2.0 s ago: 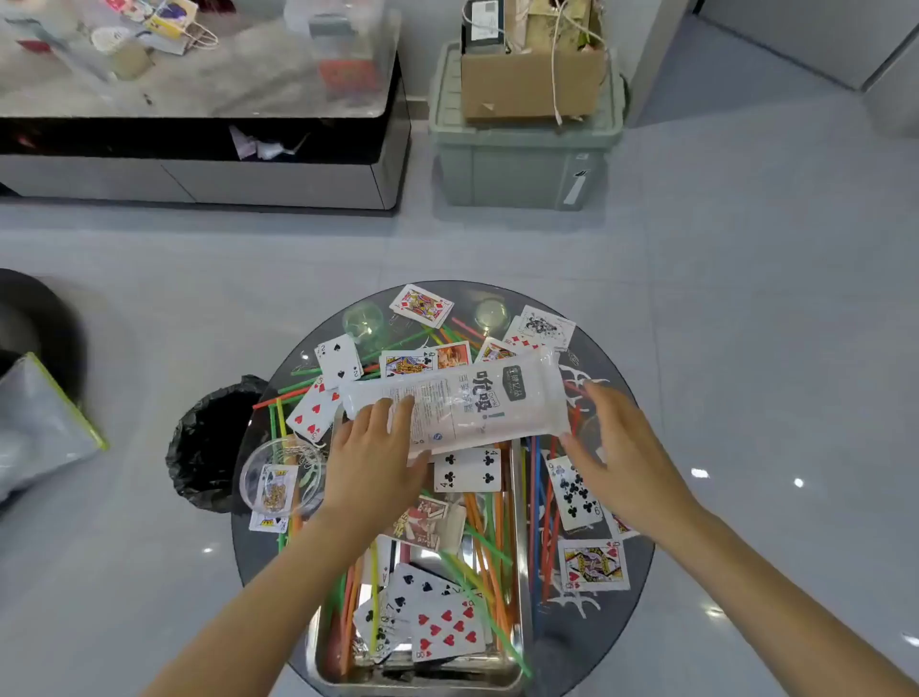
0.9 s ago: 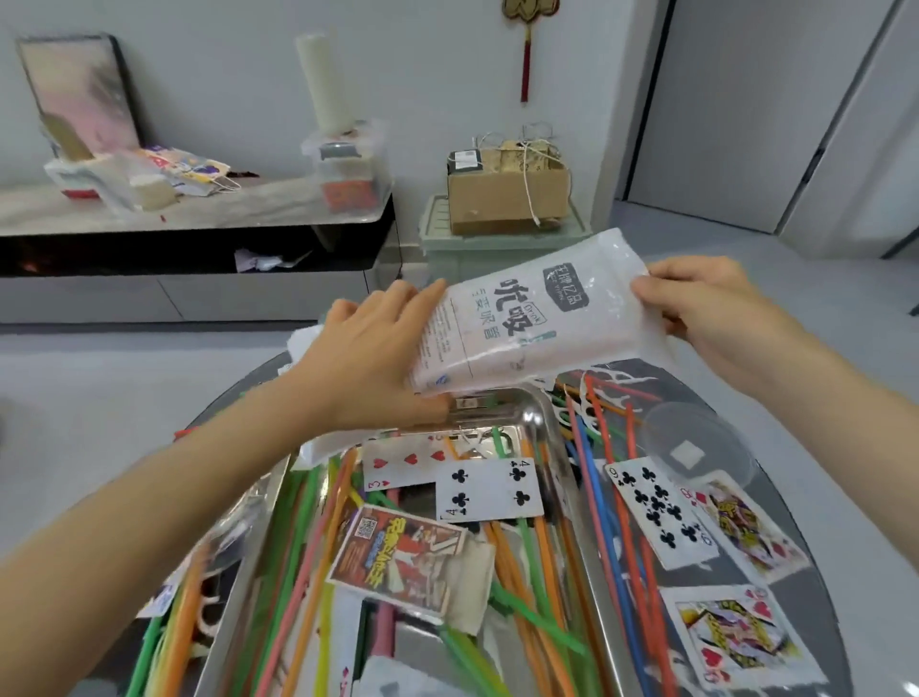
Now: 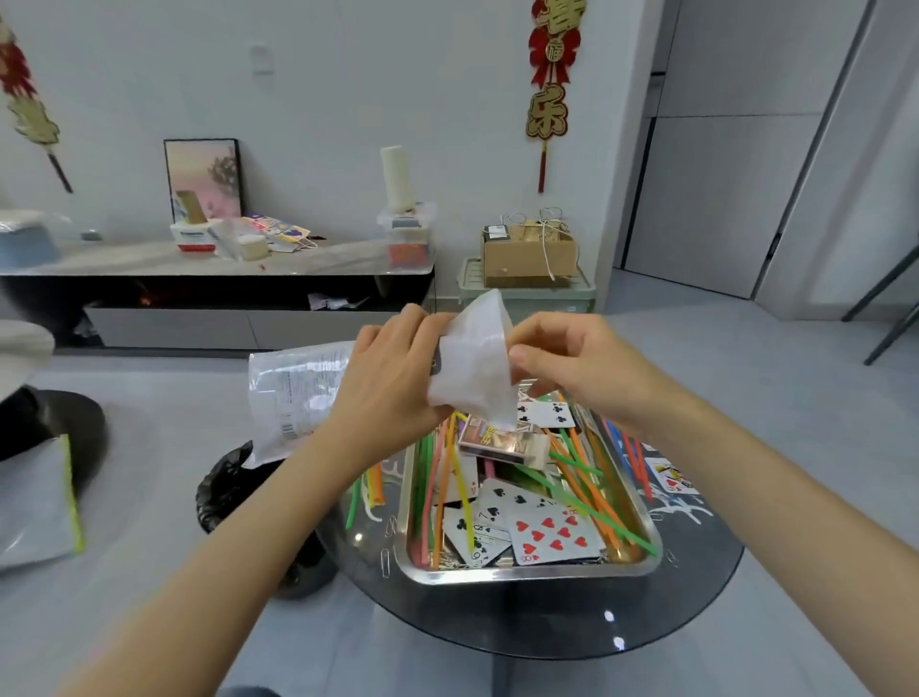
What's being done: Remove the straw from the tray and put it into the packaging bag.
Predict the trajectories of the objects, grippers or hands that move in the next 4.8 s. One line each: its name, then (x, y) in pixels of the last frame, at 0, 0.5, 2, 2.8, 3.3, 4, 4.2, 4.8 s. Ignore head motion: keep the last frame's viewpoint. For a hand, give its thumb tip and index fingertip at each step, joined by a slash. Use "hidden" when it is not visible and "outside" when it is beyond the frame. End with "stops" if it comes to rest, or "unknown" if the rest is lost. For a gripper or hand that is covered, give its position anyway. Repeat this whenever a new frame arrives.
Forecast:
white plastic packaging bag: (395, 381) (366, 424) (329, 429) (308, 420) (317, 432) stops
bunch of orange, pink and yellow straws: (442, 481) (442, 481) (413, 425) (327, 395) hidden hidden hidden hidden
green straw: (425, 486) (425, 486) (425, 486) (425, 486) (431, 476) (445, 422) (458, 415) (431, 372)
left hand: (450, 398)/(442, 328) (371, 443)/(377, 377) (349, 438)/(323, 378) (337, 432)/(294, 373) (334, 441)/(303, 379) (339, 447)/(322, 379) (322, 451)/(309, 380) (327, 453)/(309, 380)
right hand: (508, 352)/(495, 356) (478, 461)/(475, 454) (455, 434)/(425, 431) (326, 372)/(324, 341) (428, 456)/(443, 461) (434, 424)/(425, 418) (456, 414)/(435, 413) (424, 368)/(386, 367)

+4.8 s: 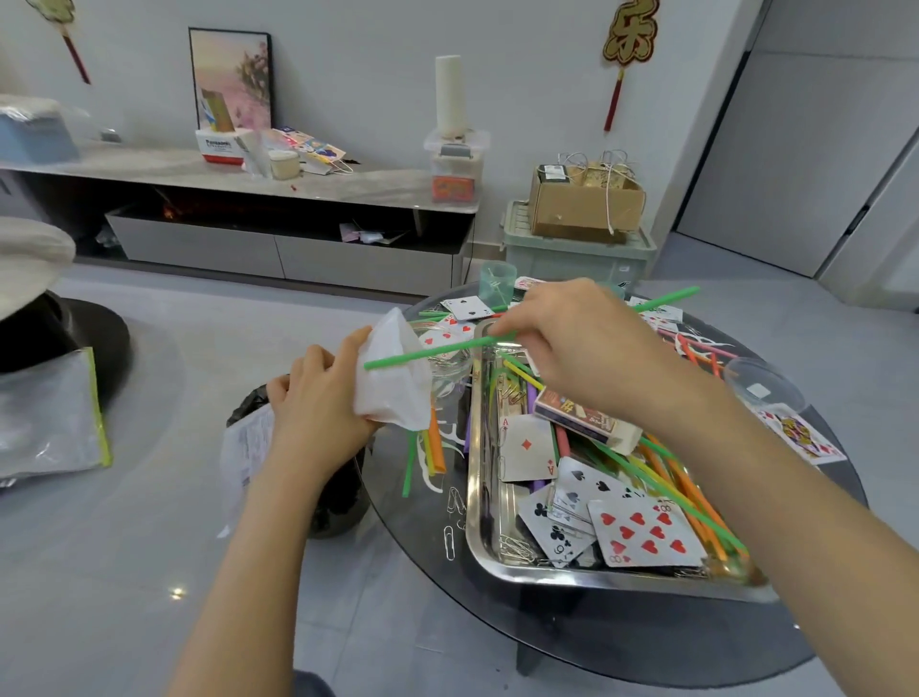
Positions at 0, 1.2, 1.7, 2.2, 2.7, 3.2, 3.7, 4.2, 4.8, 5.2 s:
white plastic packaging bag: (379, 388) (378, 368) (408, 374) (431, 380) (439, 386) (465, 390) (498, 414) (500, 412) (503, 410) (493, 408)
pair of green and yellow straws: (526, 377) (526, 377) (514, 365) (608, 284) (669, 321) (576, 367) hidden hidden hidden hidden
bunch of orange and green straws: (681, 492) (681, 492) (681, 492) (681, 492) (681, 492) (681, 492) (681, 492) (696, 472) (785, 411) (754, 460)
green straw: hidden hidden hidden hidden hidden hidden hidden hidden (741, 363) (809, 444)
left hand: (383, 408)/(368, 321) (417, 387)/(378, 313) (427, 391)/(404, 307) (447, 399)/(432, 314) (470, 424)/(427, 345) (502, 432)/(460, 343) (529, 449)/(487, 354) (531, 448)/(492, 356) (531, 445)/(491, 354) (526, 441)/(485, 360)
right hand: (527, 324)/(476, 317) (534, 365)/(534, 355) (520, 371)/(532, 366) (588, 185)/(602, 207) (781, 269)/(771, 290) (572, 347)/(562, 359) (630, 473)/(672, 470) (658, 452)/(670, 457) (781, 423)/(775, 434) (758, 475)/(735, 482)

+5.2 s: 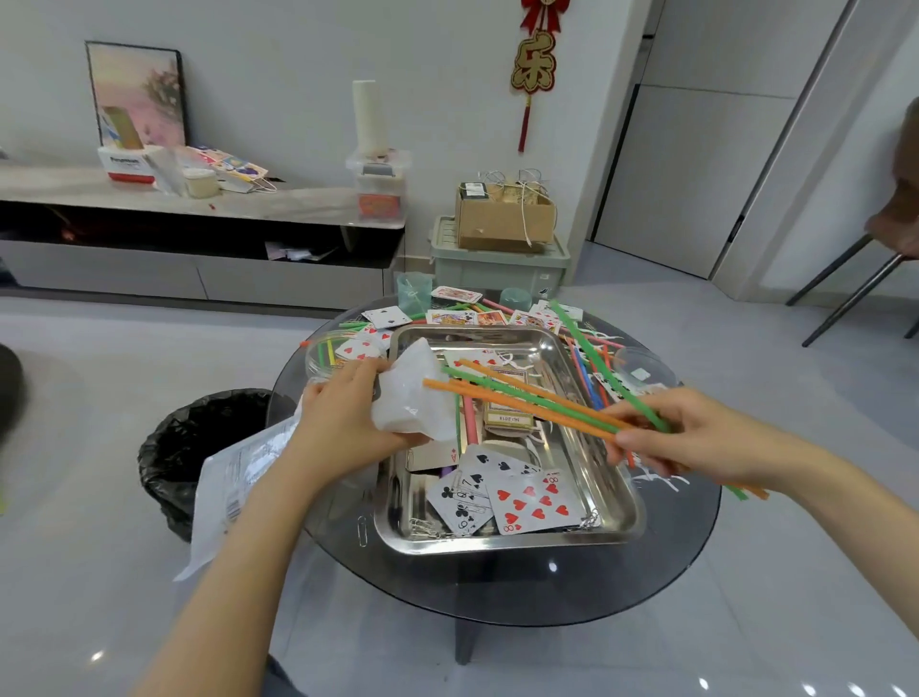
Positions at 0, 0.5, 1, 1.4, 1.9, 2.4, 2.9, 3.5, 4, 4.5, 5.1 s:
white plastic packaging bag: (399, 404) (391, 402) (383, 389) (356, 370) (352, 370) (354, 368) (335, 375) (236, 383) (250, 390) (290, 416) (350, 411)
bunch of orange and green straws: (582, 417) (507, 401) (429, 348) (387, 343) hidden hidden hidden hidden hidden hidden hidden
green straw: (639, 405) (568, 382) (406, 317) (405, 179) (516, 325) (412, 332) hidden hidden hidden hidden hidden
orange straws: (353, 451) (353, 451) (353, 451) (353, 451) (353, 451) (353, 451) (353, 451) (356, 456) (359, 416) (445, 411) (389, 366)
left hand: (429, 430)/(391, 361) (421, 435)/(385, 362) (422, 415)/(380, 356) (397, 389)/(347, 345) (393, 395)/(343, 351) (396, 395)/(347, 345) (374, 397)/(328, 354) (276, 389)/(222, 355) (278, 407)/(232, 373) (312, 445)/(283, 389) (382, 440)/(355, 362)
right hand: (607, 436)/(589, 443) (567, 416)/(562, 439) (417, 337)/(456, 362) (415, 205)/(419, 240) (489, 322)/(473, 323) (410, 285)/(405, 268) (361, 306)/(358, 295) (333, 426)/(350, 397) (343, 421)/(359, 404) (456, 429)/(451, 421) (380, 363)/(364, 352)

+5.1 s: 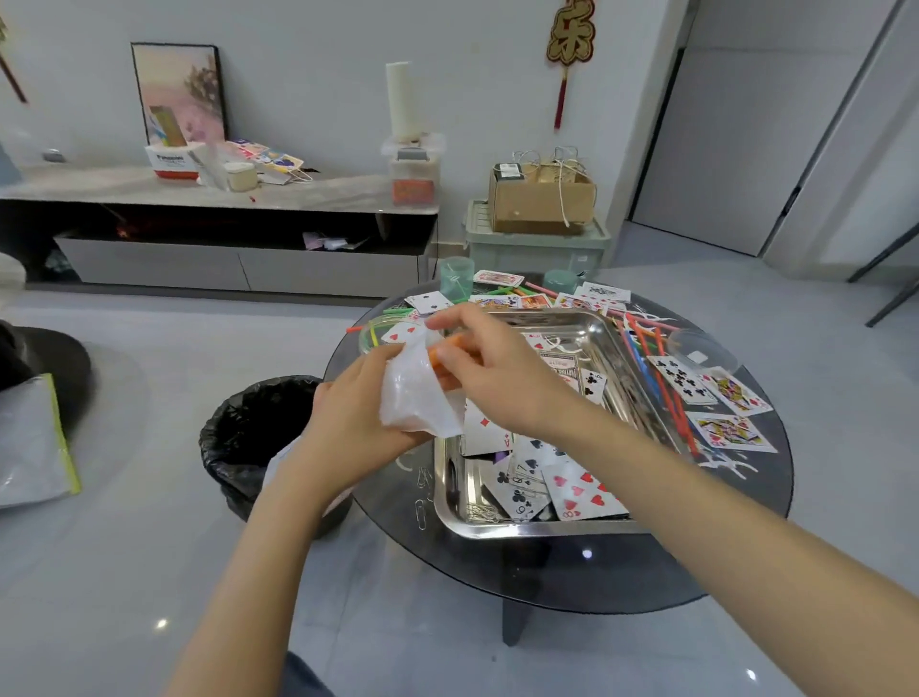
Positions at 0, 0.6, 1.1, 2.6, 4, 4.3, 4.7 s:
white plastic packaging bag: (408, 395) (462, 391) (488, 390) (460, 380) (449, 378) (456, 381) (458, 377)
bunch of red and blue straws: (661, 388) (665, 390) (668, 391) (677, 394) (638, 321) (611, 292) (613, 307)
red straw: hidden hidden hidden (646, 386) (595, 362) (581, 363) (560, 385)
left hand: (441, 424)/(410, 346) (489, 423)/(454, 341) (512, 429)/(478, 344) (493, 413)/(457, 334) (481, 405)/(445, 333) (487, 410)/(451, 335) (492, 408)/(455, 329)
right hand: (440, 346)/(423, 336) (605, 363)/(587, 346) (653, 395)/(679, 403) (698, 411)/(658, 397) (636, 309)/(622, 362) (621, 276)/(623, 359) (654, 298)/(659, 323)

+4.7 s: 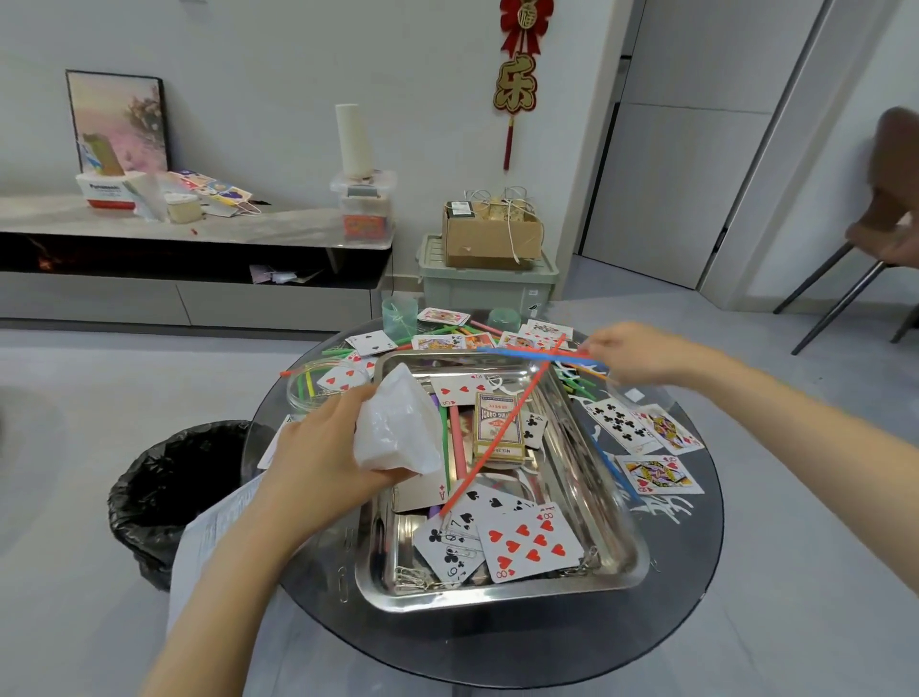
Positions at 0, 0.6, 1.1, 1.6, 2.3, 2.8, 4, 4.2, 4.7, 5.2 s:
white plastic packaging bag: (385, 431) (387, 430) (382, 428) (341, 425) (354, 430) (355, 407) (359, 428) (356, 430) (361, 424) (365, 421)
bunch of red and blue straws: (546, 354) (520, 403) (444, 391) (436, 394) (407, 365) (394, 374) hidden hidden hidden hidden
red straw: (501, 428) (451, 447) (451, 447) (451, 447) (451, 447) (451, 447) (471, 347) (486, 300) (485, 306) (420, 348)
left hand: (420, 464)/(384, 379) (423, 464)/(386, 381) (414, 468)/(383, 382) (389, 456)/(353, 383) (390, 458)/(358, 372) (396, 432)/(351, 369) (406, 470)/(359, 401) (408, 471)/(352, 402) (411, 461)/(350, 396) (415, 455)/(354, 389)
right hand: (585, 343)/(591, 367) (615, 391)/(590, 384) (512, 363)/(492, 361) (489, 365)/(471, 369) (437, 338)/(427, 343) (404, 306)/(404, 293) (466, 360)/(462, 381) (473, 315)/(463, 332) (466, 270)/(437, 331) (380, 355)/(395, 376)

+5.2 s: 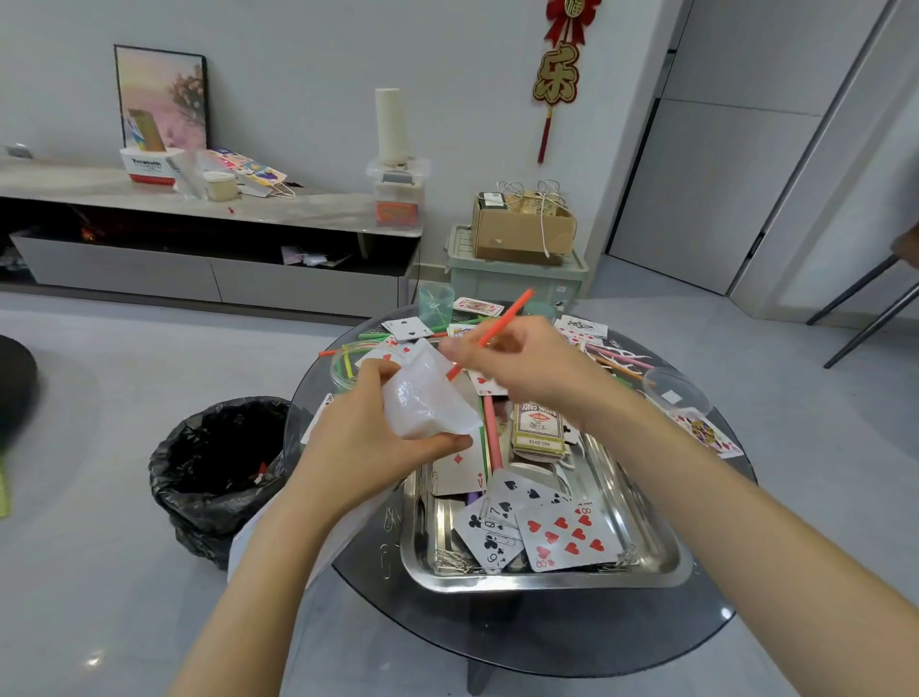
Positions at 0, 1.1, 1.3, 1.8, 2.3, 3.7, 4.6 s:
white plastic packaging bag: (416, 402) (479, 409) (483, 410) (482, 412) (478, 414) (324, 409) (261, 452)
pair of blue and pink straws: hidden (655, 466) (652, 464) (647, 461) (654, 389) (343, 356) hidden
left hand: (466, 440)/(406, 371) (529, 455)/(469, 354) (531, 457)/(474, 355) (530, 454)/(478, 359) (530, 454)/(470, 360) (388, 435)/(343, 349) (301, 473)/(238, 378)
right hand: (440, 338)/(450, 360) (629, 436)/(629, 441) (626, 442)/(632, 449) (613, 428)/(632, 441) (631, 379)/(641, 406) (379, 310)/(391, 322) (350, 457)/(367, 443)

